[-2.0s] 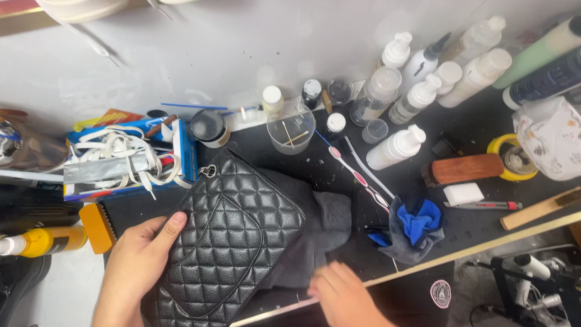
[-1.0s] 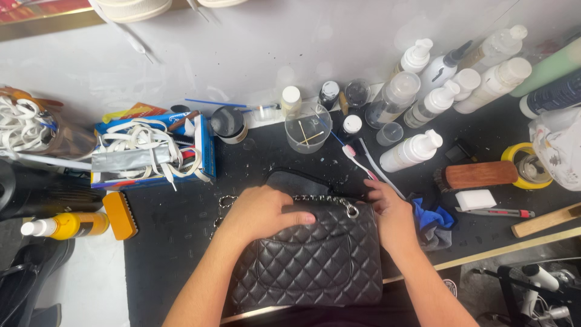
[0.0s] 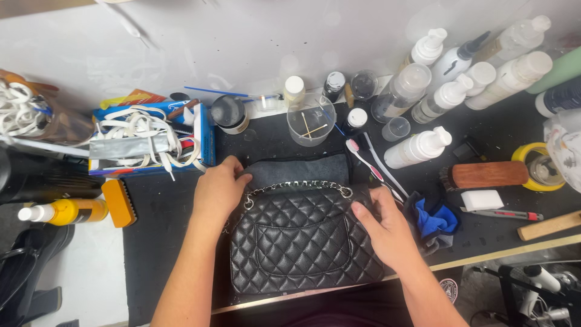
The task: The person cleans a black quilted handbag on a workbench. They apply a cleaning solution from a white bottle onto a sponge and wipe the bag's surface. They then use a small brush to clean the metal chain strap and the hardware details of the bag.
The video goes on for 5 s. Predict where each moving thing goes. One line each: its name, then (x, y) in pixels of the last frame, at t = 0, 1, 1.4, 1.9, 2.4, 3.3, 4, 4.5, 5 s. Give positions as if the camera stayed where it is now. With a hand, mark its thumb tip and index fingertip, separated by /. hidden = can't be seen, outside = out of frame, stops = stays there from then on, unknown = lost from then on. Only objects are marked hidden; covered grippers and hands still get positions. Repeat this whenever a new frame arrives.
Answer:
black quilted handbag: (304, 240) (317, 219) (317, 213) stops
white sponge: (482, 200) (493, 201) (498, 202) (365, 250) (181, 234) (198, 229) stops
white foam pump bottle: (416, 149) (416, 149) (416, 149) (416, 149) (416, 149) (554, 123) (561, 112) stops
small clear plastic cap: (396, 129) (396, 129) (396, 129) (396, 129) (396, 129) (396, 129) (436, 139) (469, 126) (470, 126)
white cleaning solution bottle: (507, 82) (507, 82) (507, 82) (507, 82) (507, 82) (507, 82) (527, 78) (514, 79) (570, 135)
white screw cap: (537, 64) (537, 64) (537, 64) (537, 64) (537, 64) (537, 64) (558, 63) (540, 65) outside
white toothbrush with black bristles: (385, 167) (385, 167) (385, 167) (385, 167) (385, 167) (385, 167) (385, 167) (385, 167) (457, 136)
left hand: (250, 177)/(238, 172) (331, 249)/(323, 206) (336, 215)/(311, 173) (364, 264)/(358, 240) (183, 238)/(174, 224) (422, 162)/(402, 143) (455, 152)/(441, 135) (485, 140)/(470, 121) (402, 190)/(417, 178)
right hand: (354, 206)/(359, 201) (475, 218)/(492, 205) (482, 212)/(506, 208) (490, 209)/(483, 202) (472, 160)/(493, 114) (541, 127)/outside (529, 100)/outside (523, 79)/outside (580, 147)/outside

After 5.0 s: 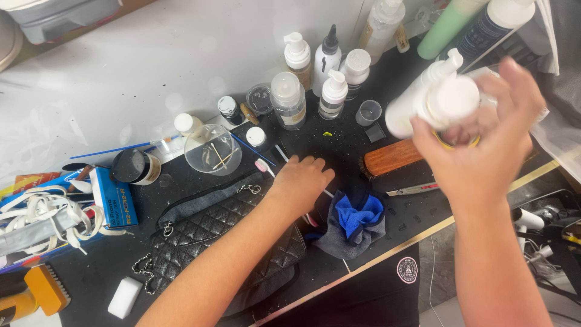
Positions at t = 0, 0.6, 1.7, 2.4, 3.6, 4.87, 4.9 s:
white cleaning solution bottle: (427, 107) (411, 201) (440, 224) (395, 257) (350, 255) (365, 204) (364, 204)
white screw cap: (457, 97) (429, 203) (475, 236) (428, 262) (345, 252) (348, 197) (348, 196)
white toothbrush with black bristles: (283, 154) (314, 170) (400, 127) stops
pink and white toothbrushes: (265, 169) (265, 169) (299, 190) (292, 172) (87, 325) stops
left hand: (312, 196)/(322, 181) (320, 176)/(326, 170) (320, 191)/(317, 194) (329, 205)/(324, 204) (198, 304)/(187, 279) (362, 213)/(330, 193) (365, 207)/(328, 191)
right hand: (419, 124)/(504, 79) (409, 215)/(459, 185) (409, 225)/(448, 201) (367, 273)/(378, 234) (348, 290)/(337, 232) (345, 219)/(368, 184) (343, 216)/(369, 183)

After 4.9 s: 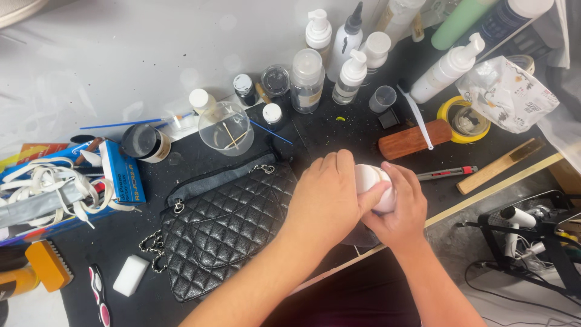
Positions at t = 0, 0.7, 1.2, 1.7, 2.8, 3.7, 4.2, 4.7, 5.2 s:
white cleaning solution bottle: (378, 191) (373, 190) (373, 188) (400, 170) (392, 137) (377, 143) (380, 140) (388, 102) (377, 103)
white screw cap: (365, 179) (365, 185) (358, 171) (345, 156) (343, 157) (341, 154) (342, 151) (329, 136) (328, 138)
left hand: (385, 187)/(347, 171) (363, 202)/(368, 180) (368, 150)/(348, 176) (347, 176)/(349, 140) (346, 174)/(342, 145) (345, 171)/(339, 142) (346, 168)/(337, 138) (327, 151)/(320, 126) (299, 196)/(286, 165)
right hand: (358, 200)/(387, 166) (351, 196)/(383, 168) (351, 197)/(389, 170) (389, 183)/(418, 153) (385, 148)/(371, 135) (380, 153)/(377, 132) (364, 158)/(380, 124) (372, 118)/(403, 91) (360, 119)/(384, 95)

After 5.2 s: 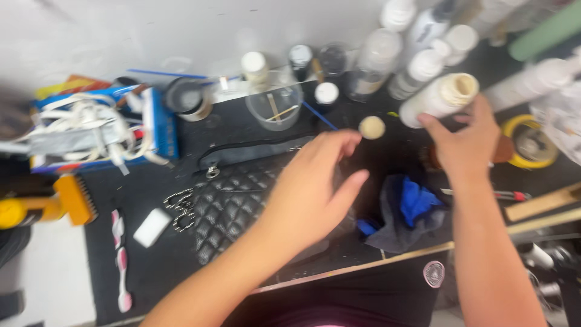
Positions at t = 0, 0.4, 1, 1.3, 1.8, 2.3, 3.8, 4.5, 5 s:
black quilted handbag: (259, 209) (259, 209) (259, 209) (275, 210) (271, 209) (266, 265) (300, 272) (291, 261) (233, 245)
white sponge: (152, 227) (143, 236) (305, 254) (386, 209) (360, 202) (399, 314) (320, 200) (332, 186) (317, 181)
left hand: (355, 184)/(348, 149) (146, 251)/(120, 228) (284, 284)/(272, 241) (296, 223)/(265, 172) (226, 207)/(194, 196) (187, 239)/(209, 218) (233, 234)/(243, 205) (254, 261)/(285, 243) (228, 171)/(276, 157)
right hand: (420, 115)/(454, 92) (391, 175)/(411, 169) (305, 276)/(304, 253) (380, 224)/(391, 196) (335, 207)/(349, 195) outside/(370, 307) (292, 229)/(306, 216) (296, 194)/(307, 189) (280, 180)/(292, 175)

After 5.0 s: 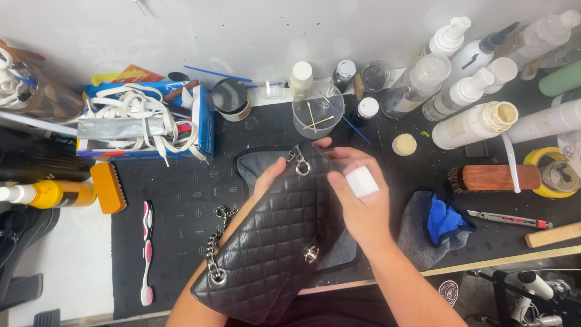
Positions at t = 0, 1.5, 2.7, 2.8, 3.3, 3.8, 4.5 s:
black quilted handbag: (271, 238) (272, 220) stops
white sponge: (361, 182) (416, 140) (415, 140) (414, 139) (418, 137) (425, 141) (424, 148)
left hand: (281, 162)/(327, 153) (277, 140)/(314, 145) (279, 141)/(312, 146) (278, 141)/(311, 147) (279, 140)/(312, 148) stops
right hand: (331, 176)/(343, 173) (408, 147)/(417, 134) (412, 147)/(417, 140) (409, 148)/(413, 141) (412, 143)/(419, 138) (436, 144)/(433, 132) (417, 155)/(426, 146)

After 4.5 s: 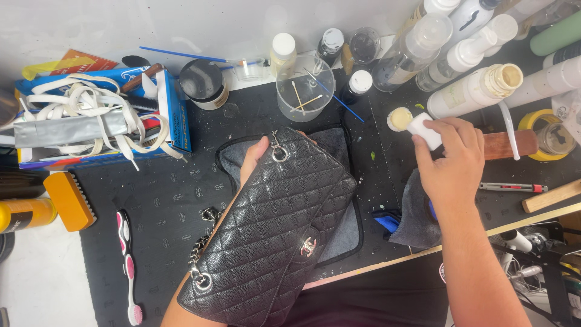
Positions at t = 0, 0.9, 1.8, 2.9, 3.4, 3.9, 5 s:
white sponge: (425, 131) (291, 210) (285, 227) (305, 207) (284, 215) (290, 233) (281, 281)
right hand: (417, 139)/(427, 129) (308, 225)/(289, 218) (298, 236)/(285, 226) (304, 224)/(297, 210) (286, 228)/(286, 216) (292, 248)/(296, 236) (279, 294)/(279, 287)

